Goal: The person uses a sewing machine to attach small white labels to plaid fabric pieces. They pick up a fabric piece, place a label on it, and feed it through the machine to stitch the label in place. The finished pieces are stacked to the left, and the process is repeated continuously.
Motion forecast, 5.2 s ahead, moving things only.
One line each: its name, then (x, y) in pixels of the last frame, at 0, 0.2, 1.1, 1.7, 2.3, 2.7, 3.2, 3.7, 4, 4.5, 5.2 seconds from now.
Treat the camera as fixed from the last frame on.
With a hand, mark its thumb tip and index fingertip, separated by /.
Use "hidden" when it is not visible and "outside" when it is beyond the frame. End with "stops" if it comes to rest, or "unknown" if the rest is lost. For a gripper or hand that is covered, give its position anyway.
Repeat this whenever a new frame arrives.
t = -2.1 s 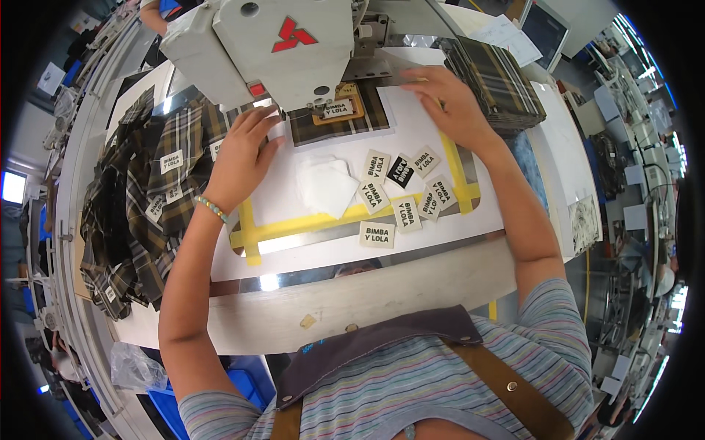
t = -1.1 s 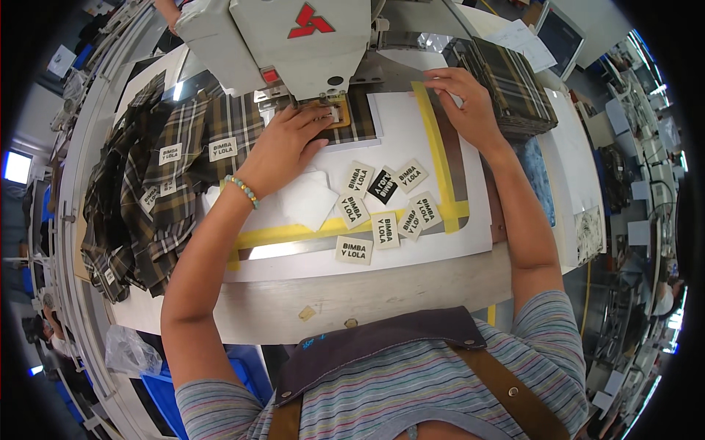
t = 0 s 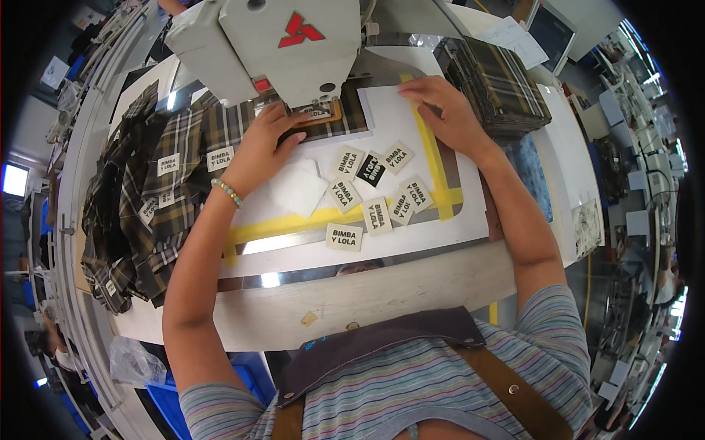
plaid fabric piece with label: (318, 113) (317, 114) (335, 119) (243, 140) (244, 135) (235, 136) (235, 142) stops
thin white backing sheet: (297, 187) (297, 187) (297, 187) (297, 187) (299, 215) (306, 209) (313, 202) (315, 200) (325, 192) (349, 132) (340, 128)
left hand: (297, 140)/(304, 116) (280, 142)/(284, 118) (301, 140)/(292, 128) (210, 175)/(203, 171) (269, 155)/(261, 121) (272, 174)/(265, 151) (319, 207)/(318, 185) (312, 191)/(311, 185) (319, 181)/(317, 177) (331, 176)/(335, 152) (336, 179)/(331, 143)
right hand: (418, 106)/(401, 94) (388, 119)/(369, 105) (380, 139)/(379, 125) (379, 156)/(375, 145) (356, 214)/(352, 210) (350, 213)/(345, 206) (333, 187)/(337, 173) (338, 187)/(342, 176) (346, 173)/(349, 171) (374, 115)/(375, 111) (365, 159)/(356, 132)

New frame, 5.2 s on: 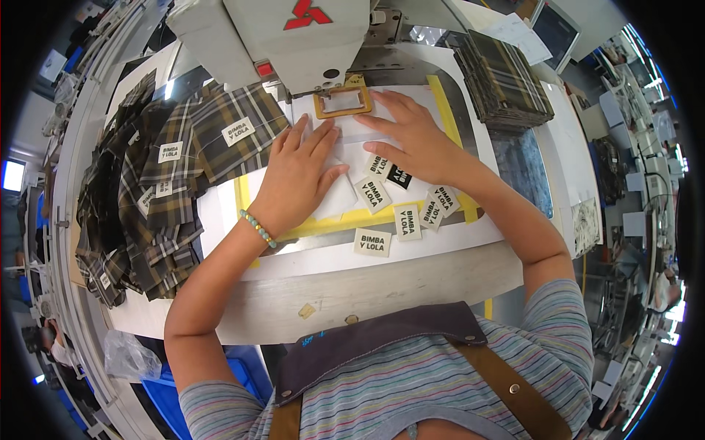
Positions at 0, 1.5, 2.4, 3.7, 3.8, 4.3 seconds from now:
plaid fabric piece: (509, 73) (509, 76) (474, 73) (342, 110) stops
left hand: (339, 168)/(335, 131) (239, 151)/(232, 115) (384, 172)/(402, 149) (283, 157)/(295, 137) (285, 159)/(297, 139) (292, 173)/(300, 149)
right hand: (370, 148)/(360, 120) (514, 103)/(511, 92) (456, 109)/(457, 106) (402, 137)/(395, 124) (403, 141)/(395, 125) (405, 146)/(394, 117)

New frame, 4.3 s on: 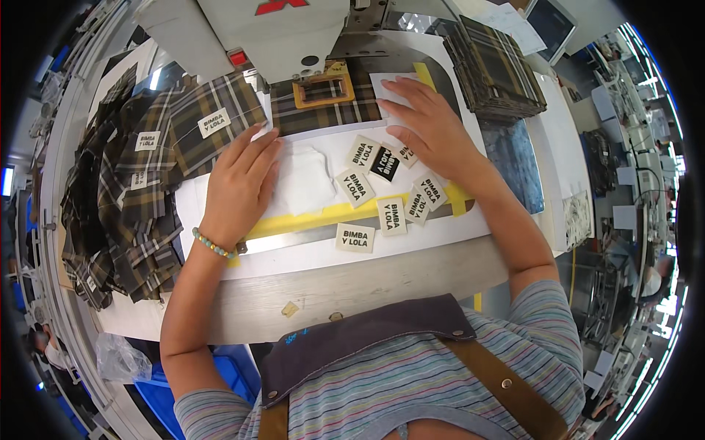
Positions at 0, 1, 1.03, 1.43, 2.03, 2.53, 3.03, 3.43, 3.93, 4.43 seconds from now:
white BIMBA Y LOLA label: (362, 153) (362, 153) (362, 153) (362, 153) (362, 153) (360, 146) (352, 157) (335, 97) (328, 94) (323, 96)
left hand: (272, 165)/(280, 141) (273, 168)/(283, 140) (273, 168)/(283, 140) (266, 167)/(278, 141) (276, 169)/(289, 149) (329, 166)/(331, 145) (334, 161)/(333, 154) (307, 129)/(310, 114) (311, 131)/(312, 104) (318, 138)/(315, 108)
right hand: (391, 135)/(379, 105) (390, 144)/(379, 119) (390, 144)/(380, 119) (448, 288)/(398, 251) (369, 155)/(358, 144) (366, 141)/(372, 138) (369, 149)/(362, 142) (345, 88)/(344, 86) (336, 85)/(335, 81) (355, 107)/(341, 98)

